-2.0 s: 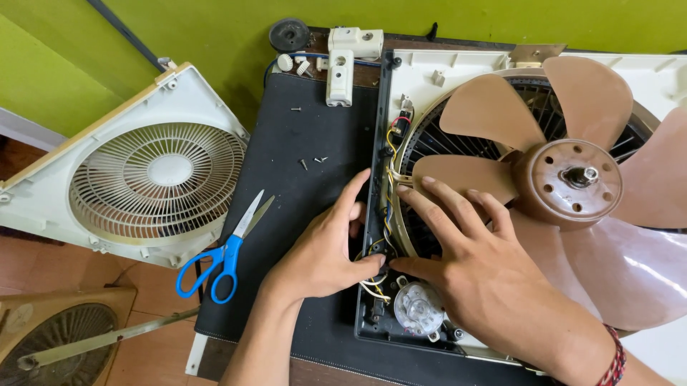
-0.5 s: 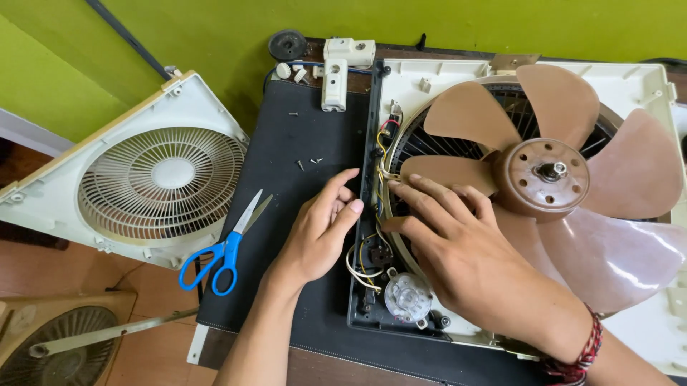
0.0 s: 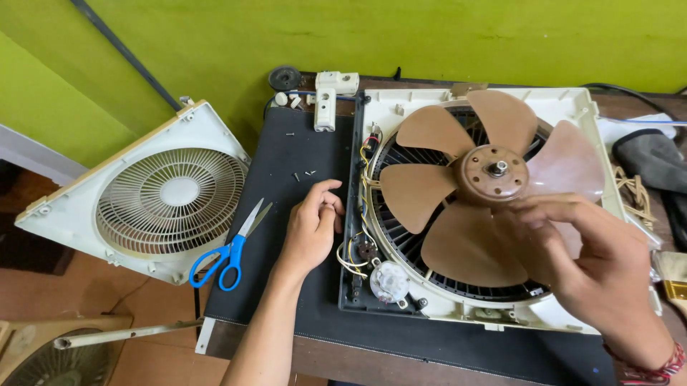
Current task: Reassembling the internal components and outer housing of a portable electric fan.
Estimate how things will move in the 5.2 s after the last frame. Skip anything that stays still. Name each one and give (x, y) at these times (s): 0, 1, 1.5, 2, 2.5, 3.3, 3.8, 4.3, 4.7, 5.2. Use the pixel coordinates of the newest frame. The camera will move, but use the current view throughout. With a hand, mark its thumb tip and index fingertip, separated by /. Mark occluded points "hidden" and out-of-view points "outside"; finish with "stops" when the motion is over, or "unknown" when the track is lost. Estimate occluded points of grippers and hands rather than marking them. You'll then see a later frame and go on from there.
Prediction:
open fan body with brown blades: (481, 198) (481, 198) (482, 205) (489, 206) (492, 207) (493, 187) (508, 204) (493, 198) (475, 196) (482, 207)
left hand: (327, 208)/(340, 187) (324, 259)/(357, 244) (319, 279)/(356, 267) (319, 291)/(357, 272) (325, 288)/(360, 269) (323, 184)/(340, 176) (368, 158)/(391, 144) (359, 146)/(362, 159) (350, 132)/(346, 131) (336, 173)/(338, 161)
right hand: (542, 221)/(522, 225) (575, 347)/(586, 320) (573, 355)/(607, 353) (523, 355)/(521, 333) (511, 332)/(531, 326) (531, 314)/(575, 293) (561, 342)/(602, 319) (544, 345)/(566, 322) (494, 327)/(511, 315) (471, 336)/(500, 334)

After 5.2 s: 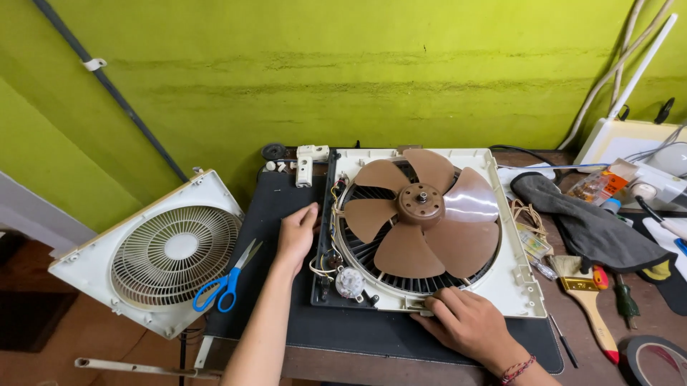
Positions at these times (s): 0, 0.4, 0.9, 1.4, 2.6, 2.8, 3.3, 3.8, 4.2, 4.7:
left hand: (314, 210)/(316, 203) (310, 265)/(312, 254) (309, 260)/(313, 242) (313, 254)/(306, 239) (313, 261)/(313, 254) (308, 265)/(308, 256) (228, 252)/(235, 246) (205, 228)/(207, 222) (144, 215)/(134, 207) (47, 234)/(30, 254)
right hand: (414, 313)/(433, 307) (415, 317)/(434, 308) (415, 315)/(436, 307) (414, 313)/(436, 307) (414, 312)/(436, 307) (415, 317)/(433, 303) (356, 285)/(368, 287) (306, 276)/(322, 279) (220, 239)/(235, 234) (191, 192)/(200, 167)

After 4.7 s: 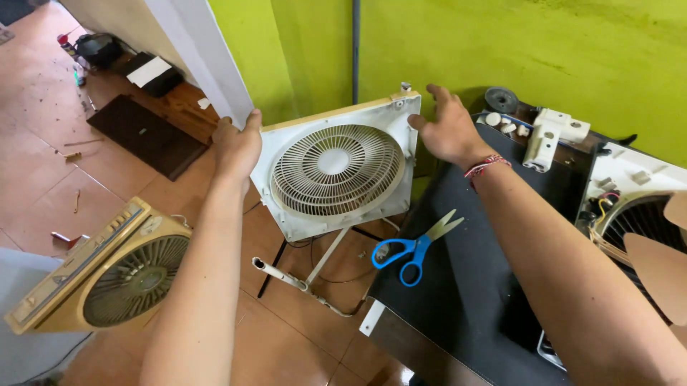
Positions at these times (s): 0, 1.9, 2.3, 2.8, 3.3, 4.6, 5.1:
cream fan cover with round grille: (334, 166) outside hidden hidden outside outside outside
right hand: (412, 120)/(430, 89) outside unknown

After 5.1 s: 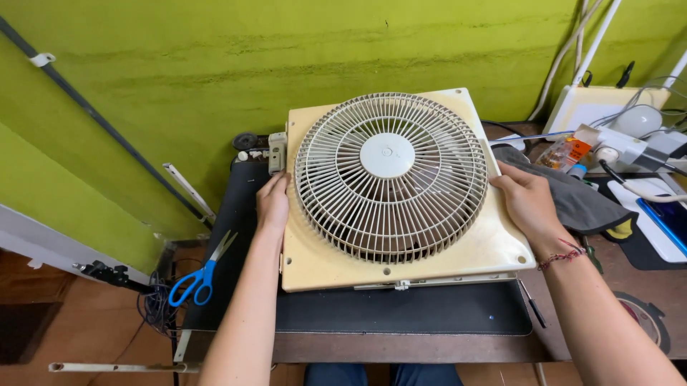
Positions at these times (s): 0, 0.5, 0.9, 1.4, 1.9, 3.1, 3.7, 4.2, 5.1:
cream fan cover with round grille: (389, 180) (389, 189) (390, 188) (389, 189) (388, 190) (384, 194) (372, 196) (322, 197) (294, 214)
left hand: (290, 177)/(291, 170) (295, 184)/(294, 178) (296, 180)/(296, 175) (294, 180)/(297, 177) (298, 178)/(304, 177) (285, 211)/(295, 196) (286, 216)/(285, 199) (267, 240)/(272, 236) (277, 275)/(279, 259)
right hand: (488, 180)/(486, 161) (484, 187)/(482, 169) (485, 188)/(485, 169) (483, 190)/(482, 170) (484, 192)/(483, 171) (481, 199)/(480, 179) (478, 192)/(473, 183) (291, 257)/(286, 243) (275, 303)/(276, 284)

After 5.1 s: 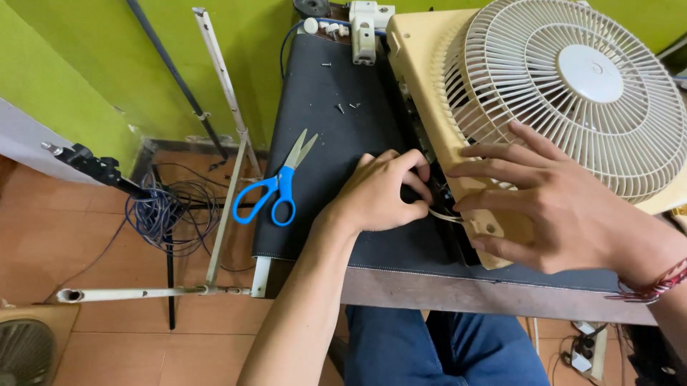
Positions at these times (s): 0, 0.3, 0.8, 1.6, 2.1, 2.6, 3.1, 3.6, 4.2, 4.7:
cream fan cover with round grille: (558, 113) (552, 112) (563, 111) (620, 108) (662, 100) outside outside hidden hidden hidden
left hand: (421, 205)/(422, 183) (420, 203)/(420, 183) (422, 188)/(418, 180) (466, 153)/(440, 119) (462, 89)/(457, 92) (454, 101)/(458, 100) (443, 117)/(443, 105) outside unknown
right hand: (472, 248)/(460, 219) (472, 244)/(457, 220) (554, 171)/(536, 151) outside outside outside outside unknown

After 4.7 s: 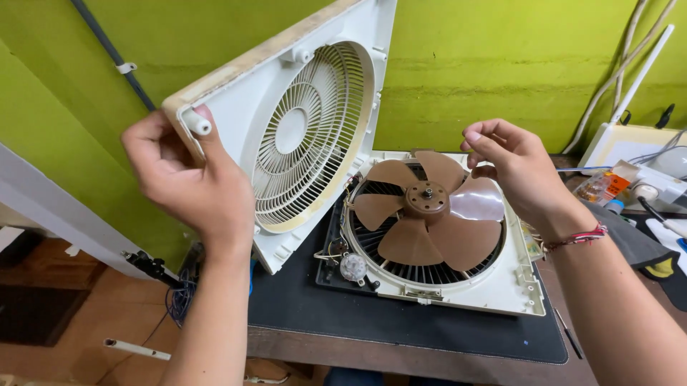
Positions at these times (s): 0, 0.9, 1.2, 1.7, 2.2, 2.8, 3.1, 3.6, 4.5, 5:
cream fan cover with round grille: (298, 134) (272, 137) (259, 120) (324, 95) (428, 119) (503, 61) (509, 86) (464, 170) (432, 209) (432, 210)
left hand: (188, 111)/(181, 121) (149, 119)/(137, 122) (141, 106)/(127, 118) (128, 109)/(109, 98) (277, 131)/(264, 127) (255, 118)/(284, 112) (242, 109)/(298, 91) (325, 198)/(326, 163) (332, 242)/(326, 210) (339, 240)/(330, 209)
right hand: (470, 135)/(467, 140) (463, 148)/(460, 155) (474, 150)/(470, 155) (468, 161)/(471, 138) (516, 165)/(520, 163) (638, 125)/(678, 147) (636, 151)/(649, 151) (556, 213)/(573, 178) (528, 243)/(530, 193) (526, 228)/(527, 206)

